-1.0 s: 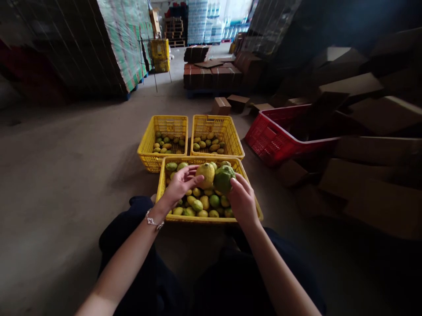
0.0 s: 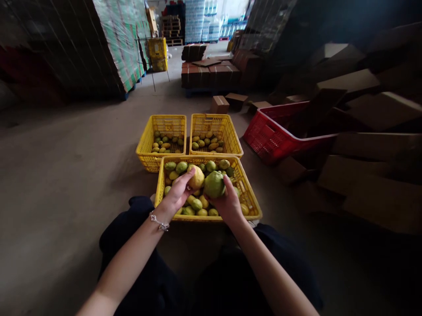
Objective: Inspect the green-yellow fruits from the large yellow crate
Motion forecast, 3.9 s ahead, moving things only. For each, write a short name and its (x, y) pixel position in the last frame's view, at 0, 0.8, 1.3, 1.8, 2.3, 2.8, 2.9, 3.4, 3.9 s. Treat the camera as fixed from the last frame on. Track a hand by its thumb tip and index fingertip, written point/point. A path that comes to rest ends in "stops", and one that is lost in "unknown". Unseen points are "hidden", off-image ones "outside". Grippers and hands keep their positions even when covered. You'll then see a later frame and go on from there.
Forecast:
smooth yellow lemon: (196, 177) (186, 178) (185, 178) (187, 180) (184, 180) stops
bumpy dark green lemon: (214, 184) (221, 191) (223, 192) (224, 193) (221, 194) (222, 195) (221, 195) (218, 195) (216, 195)
left hand: (194, 169)/(197, 170) (183, 168)/(195, 170) (180, 166)/(191, 168) (183, 165)/(192, 170) (176, 170)/(183, 172) (176, 173)/(183, 171) (179, 174)/(185, 170) (177, 171)/(182, 171) (177, 168)/(181, 170)
right hand: (220, 174)/(210, 178) (224, 181)/(220, 182) (226, 184)/(223, 183) (228, 185)/(221, 181) (226, 187)/(221, 183) (226, 187)/(224, 184) (225, 188)/(222, 184) (222, 187)/(220, 187) (221, 186)/(220, 186)

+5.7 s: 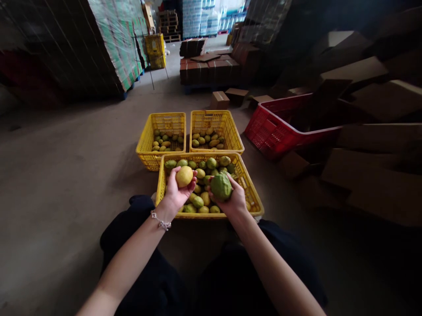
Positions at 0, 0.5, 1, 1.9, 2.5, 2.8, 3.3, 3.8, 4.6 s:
smooth yellow lemon: (184, 176) (189, 177) (187, 179) (184, 173) (189, 172) (194, 175) (203, 178) (205, 179) (198, 170)
bumpy dark green lemon: (221, 186) (220, 188) (216, 185) (213, 179) (213, 178) (215, 177) (223, 175) (223, 178) (221, 174)
left hand: (182, 167)/(191, 167) (185, 170)/(194, 164) (185, 170)/(192, 166) (178, 168)/(187, 163) (181, 167)/(190, 164) (190, 166)/(187, 164) (210, 186)/(202, 172) (212, 191)/(203, 174) (201, 172)/(193, 162)
right hand: (224, 175)/(218, 174) (227, 176)/(217, 175) (213, 173)/(214, 176) (218, 175)/(211, 174) (217, 170)/(212, 172) (218, 171)/(217, 173) (214, 182)/(229, 169) (217, 183)/(227, 174) (211, 184)/(224, 165)

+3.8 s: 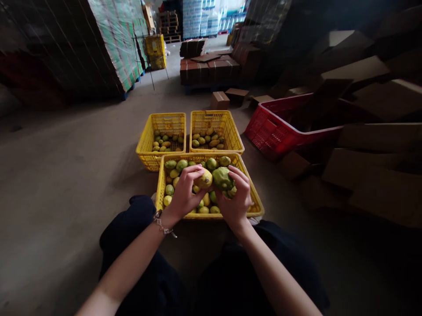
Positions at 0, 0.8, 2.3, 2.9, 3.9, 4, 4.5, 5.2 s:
smooth yellow lemon: (204, 179) (198, 170) (190, 177) (189, 178) (189, 177) (186, 176) (185, 176) (189, 181)
bumpy dark green lemon: (223, 178) (220, 174) (207, 180) (207, 179) (218, 183) (218, 184) stops
left hand: (212, 191)/(203, 174) (201, 172)/(192, 162) (184, 166)/(192, 167) (184, 166)/(192, 167) (185, 163)/(193, 162) (185, 162)/(191, 163) (182, 167)/(192, 167) (189, 166)/(194, 170)
right hand: (217, 184)/(227, 174) (210, 184)/(223, 165) (209, 179)/(212, 179) (216, 178)/(216, 172) (222, 171)/(214, 173) (223, 170)/(213, 172) (221, 170)/(211, 175) (221, 173)/(216, 171)

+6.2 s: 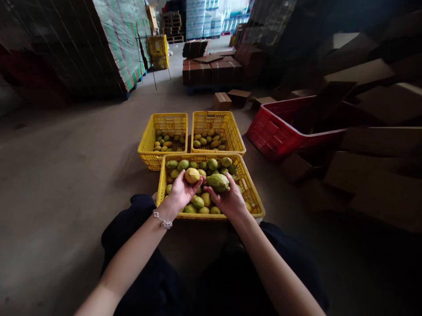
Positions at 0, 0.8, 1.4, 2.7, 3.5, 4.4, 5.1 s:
smooth yellow lemon: (192, 176) (194, 176) (200, 172) (202, 171) (190, 180) (190, 178) (168, 136)
bumpy dark green lemon: (218, 183) (215, 182) (225, 174) (222, 175) (225, 186) (224, 183) (243, 186)
left hand: (186, 171)/(197, 169) (188, 171)/(195, 169) (208, 182)/(199, 165) (195, 169)/(197, 164) (186, 169)/(193, 158) (187, 166)/(192, 164) (144, 139)/(154, 138)
right hand: (222, 174)/(213, 173) (218, 174)/(214, 175) (217, 183)/(230, 167) (226, 176)/(223, 172) (232, 176)/(225, 168) (231, 174)/(226, 165) (250, 181)/(245, 170)

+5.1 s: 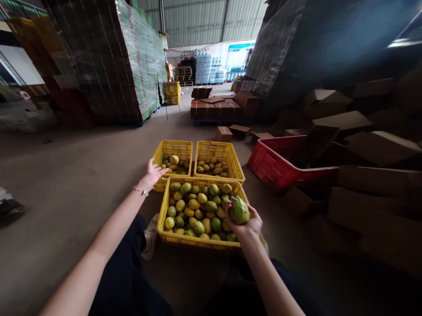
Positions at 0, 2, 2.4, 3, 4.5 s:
bumpy dark green lemon: (239, 212) (230, 216) (230, 216) (230, 216) hidden
large light green lemon: (211, 206) (211, 206) (200, 199) (174, 180) (186, 185)
left hand: (155, 161)/(163, 161) (176, 215)/(174, 214) (192, 210)/(188, 192) (180, 173)/(176, 173) (182, 175)/(187, 177)
right hand: (243, 205)/(239, 196) (207, 212)/(207, 203) unknown

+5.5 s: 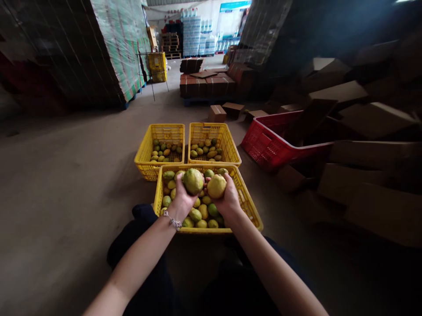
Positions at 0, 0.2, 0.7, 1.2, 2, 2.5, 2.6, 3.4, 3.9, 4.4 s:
large light green lemon: (193, 181) (189, 181) (183, 182) (181, 181) (191, 186) (188, 187) (187, 187) (189, 190) (196, 207) (195, 194)
round pale yellow lemon: (217, 186) (213, 185) (212, 189) (213, 197) (222, 195) (224, 195) (222, 193) (217, 190) (224, 207) (220, 197)
left hand: (185, 168)/(194, 170) (183, 167)/(186, 170) (176, 167)/(180, 169) (174, 172)/(181, 168) (185, 173)/(190, 176) (181, 177)/(191, 173) (179, 174)/(189, 173) (186, 178)/(194, 175) (199, 191)/(202, 197) (194, 179)/(201, 183)
right hand: (222, 168)/(213, 175) (214, 168)/(214, 173) (212, 173)/(210, 177) (216, 184)/(211, 185) (225, 184)/(223, 184) (228, 186)/(225, 186) (227, 185)/(226, 186) (222, 178)/(216, 181) (223, 191)/(222, 200) (224, 180)/(215, 188)

